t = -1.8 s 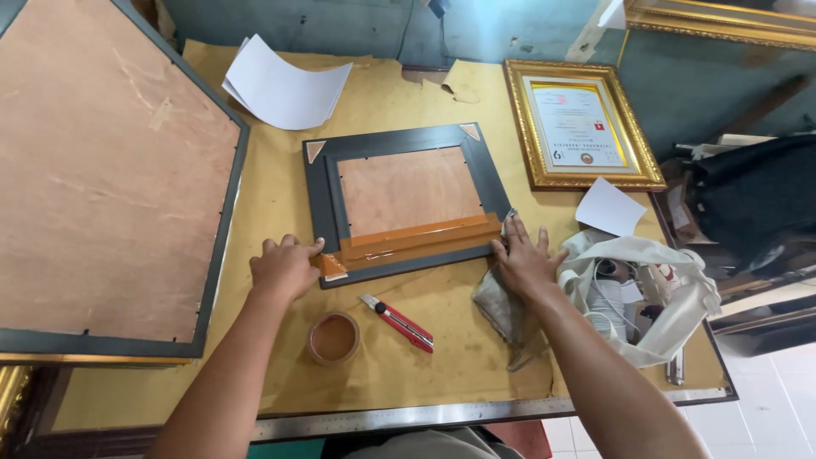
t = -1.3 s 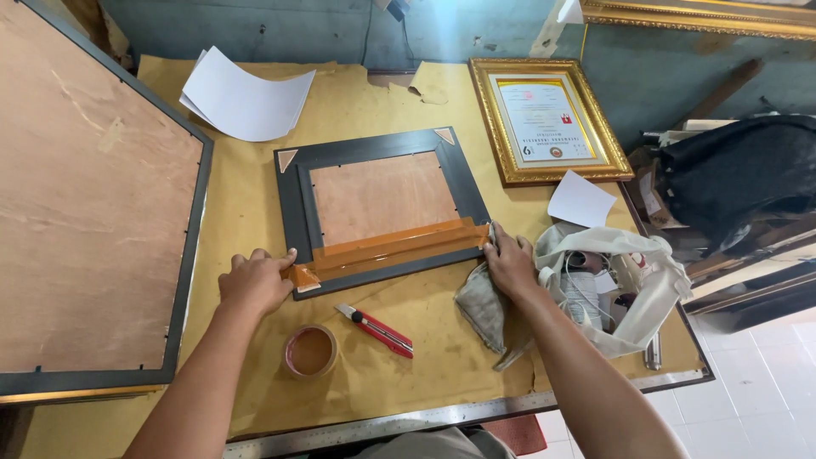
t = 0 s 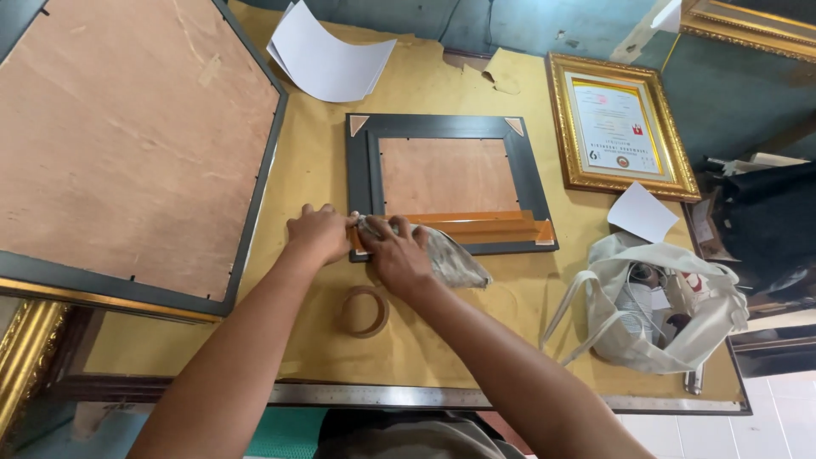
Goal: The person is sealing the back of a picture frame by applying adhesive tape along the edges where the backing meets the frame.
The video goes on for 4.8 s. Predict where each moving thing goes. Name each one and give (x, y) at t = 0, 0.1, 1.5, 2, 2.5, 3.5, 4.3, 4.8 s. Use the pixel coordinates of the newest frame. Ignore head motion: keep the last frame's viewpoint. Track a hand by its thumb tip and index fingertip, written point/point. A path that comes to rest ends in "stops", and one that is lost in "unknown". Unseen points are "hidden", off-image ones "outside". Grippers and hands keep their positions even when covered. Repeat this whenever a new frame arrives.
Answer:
grey cloth rag: (446, 259) (448, 260) (482, 291) stops
red utility knife: hidden hidden (378, 256) (376, 255) (377, 256) (420, 306) (454, 330) (454, 330)
brown tape roll: hidden hidden hidden hidden hidden hidden (419, 263) (508, 292)
left hand: (344, 242)/(353, 225) (344, 242)/(354, 223) (362, 241)/(374, 227) (362, 241)/(374, 227) (361, 236)/(369, 230) (361, 249)/(352, 222) (443, 276)/(428, 265) (501, 317)/(507, 309)
right hand: (375, 255)/(362, 234) (380, 257)/(364, 237) (376, 274)/(392, 279) (373, 271)/(388, 277) (376, 272)/(394, 272) (419, 322)/(429, 323) (473, 291)/(469, 266) (543, 256)/(509, 267)

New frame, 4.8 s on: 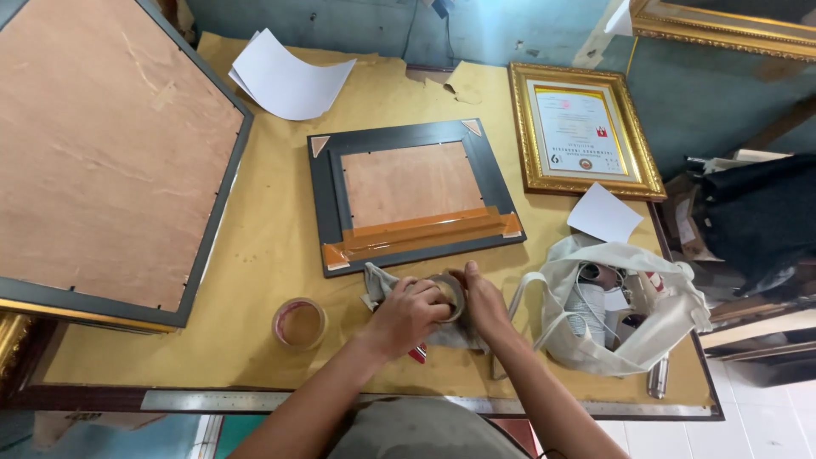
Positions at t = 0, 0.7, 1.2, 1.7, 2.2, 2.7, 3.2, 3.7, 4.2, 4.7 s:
tan tape roll with pink core: (300, 324) (293, 323) (280, 308) (322, 295) (354, 275) (334, 265) (335, 247) (349, 238) (358, 245) hidden
left hand: (440, 322)/(445, 315) (306, 364)/(298, 345) (295, 341)/(275, 348) (323, 333)/(310, 333) (342, 309)/(335, 305) (329, 305)/(319, 295) (342, 267)/(333, 238) (361, 254)/(364, 237) (370, 257)/(370, 247) (371, 254)/(372, 244)
right hand: (469, 259)/(445, 273) (367, 278)/(362, 267) (328, 255)/(337, 244) (332, 320)/(333, 261) (358, 306)/(356, 240) (352, 273)/(358, 249) (461, 205)/(464, 205) (515, 219)/(520, 222) (512, 230)/(516, 231) (514, 229)/(518, 231)

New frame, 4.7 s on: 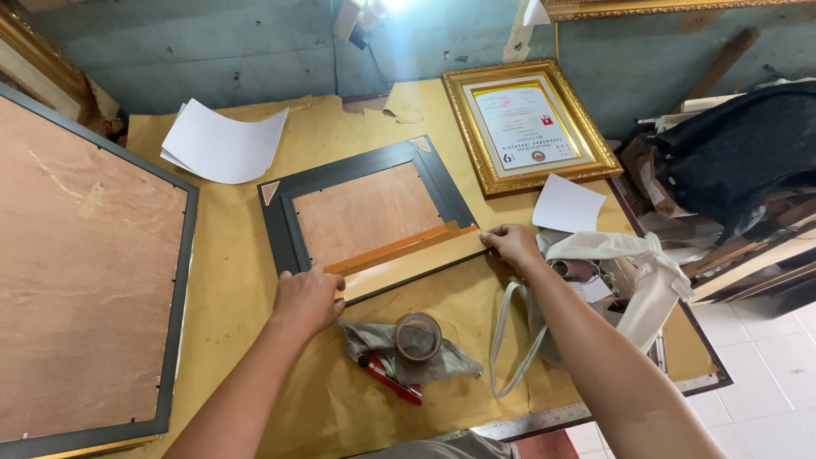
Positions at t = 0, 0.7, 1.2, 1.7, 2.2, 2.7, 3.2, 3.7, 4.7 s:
tan tape roll with pink core: hidden hidden hidden hidden hidden hidden (276, 305) (267, 317) (268, 320)
left hand: (341, 302)/(341, 290) (341, 303)/(340, 291) (343, 304)/(341, 293) (342, 304)/(340, 293) (342, 304)/(341, 294) (341, 304)/(340, 294) (281, 324)/(283, 308) (268, 330)/(271, 321) (269, 330)/(273, 319)
right hand: (481, 238)/(486, 237) (482, 238)/(486, 238) (480, 240)/(485, 238) (482, 246)/(493, 234) (477, 230)/(485, 236) (483, 236)/(487, 238) (484, 234)/(491, 236) (486, 234)/(492, 237) (445, 262)/(442, 248)

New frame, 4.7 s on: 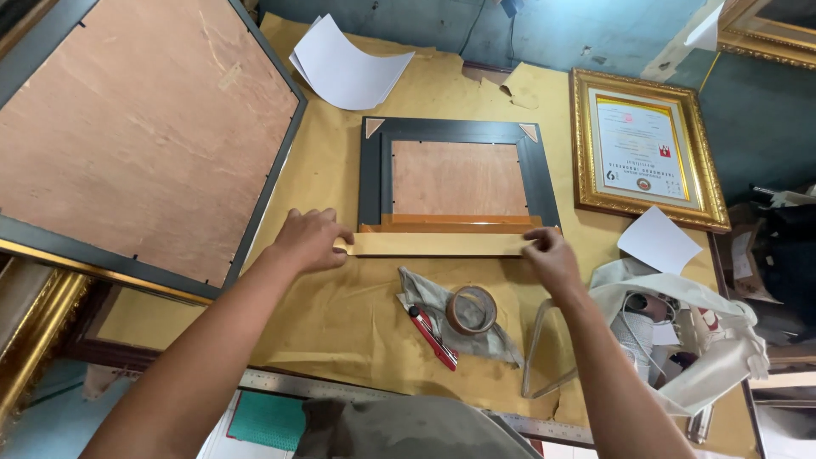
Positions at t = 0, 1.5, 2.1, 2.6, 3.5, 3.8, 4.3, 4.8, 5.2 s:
grey cloth rag: (456, 325) (477, 311) (380, 241) (492, 292) (463, 293) (519, 286) (518, 289) stops
tan tape roll with pink core: (339, 245) hidden hidden hidden (316, 249) stops
left hand: (342, 254)/(347, 245) (352, 250)/(360, 240) (353, 250)/(356, 242) (351, 252)/(358, 242) (355, 249)/(358, 246) (368, 257)/(370, 252) (396, 268)/(377, 249) stops
right hand: (524, 253)/(523, 239) (495, 270)/(499, 250) (382, 312)/(370, 244) (523, 278)/(528, 236) (487, 278)/(486, 232) (555, 267)/(561, 234) (554, 265)/(558, 234) (551, 285)/(565, 246) (548, 288)/(554, 252)

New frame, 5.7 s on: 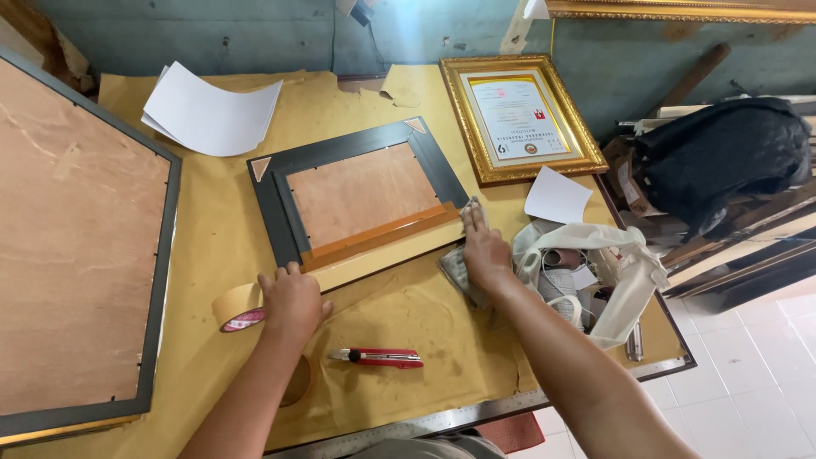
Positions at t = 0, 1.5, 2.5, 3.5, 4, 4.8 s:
grey cloth rag: (459, 268) (291, 286) (343, 312) (369, 298) (340, 323) (418, 284)
tan tape roll with pink core: (238, 307) (264, 287) (259, 297) (251, 299) (237, 317) (237, 317)
left hand: (333, 305)/(302, 293) (267, 294)/(265, 278) (260, 299)/(255, 293) (262, 299)/(258, 291) (323, 274)/(320, 246) (395, 283)/(374, 237)
right hand: (475, 242)/(469, 212) (311, 323)/(285, 287) (344, 322)/(322, 287) (383, 285)/(352, 252) (338, 314)/(328, 294) (413, 279)/(413, 233)

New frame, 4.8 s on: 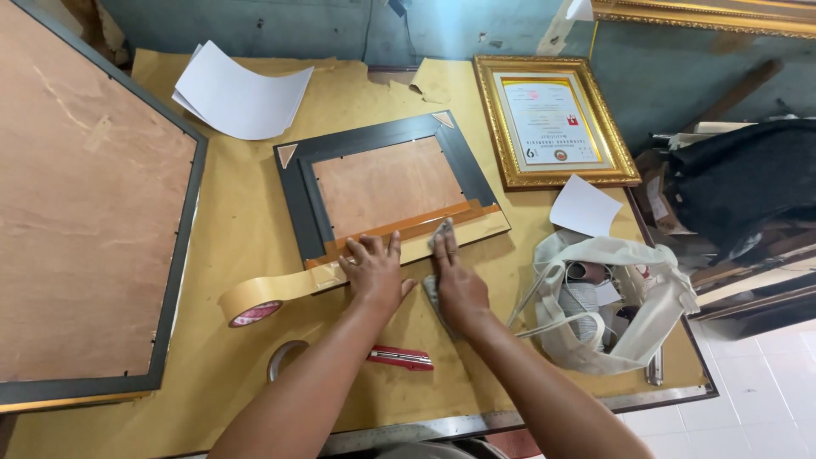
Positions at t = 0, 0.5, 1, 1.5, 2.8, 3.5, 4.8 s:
grey cloth rag: (435, 287) (484, 280) (462, 256) (414, 291) (392, 312) (411, 295) (411, 295)
red utility knife: (395, 357) (395, 357) (395, 357) (395, 357) (395, 357) (376, 341) (314, 283)
left hand: (412, 284)/(394, 235) (412, 287)/(394, 235) (413, 288)/(396, 235) (375, 285)/(361, 235) (299, 321)/(310, 243) (302, 263)/(316, 243) (297, 268)/(314, 243)
right hand: (431, 283)/(434, 235) (513, 252)/(510, 217) (456, 261)/(461, 222) (410, 280)/(407, 237) (393, 287)/(387, 257) (363, 367)/(377, 352) (300, 304)/(319, 307)

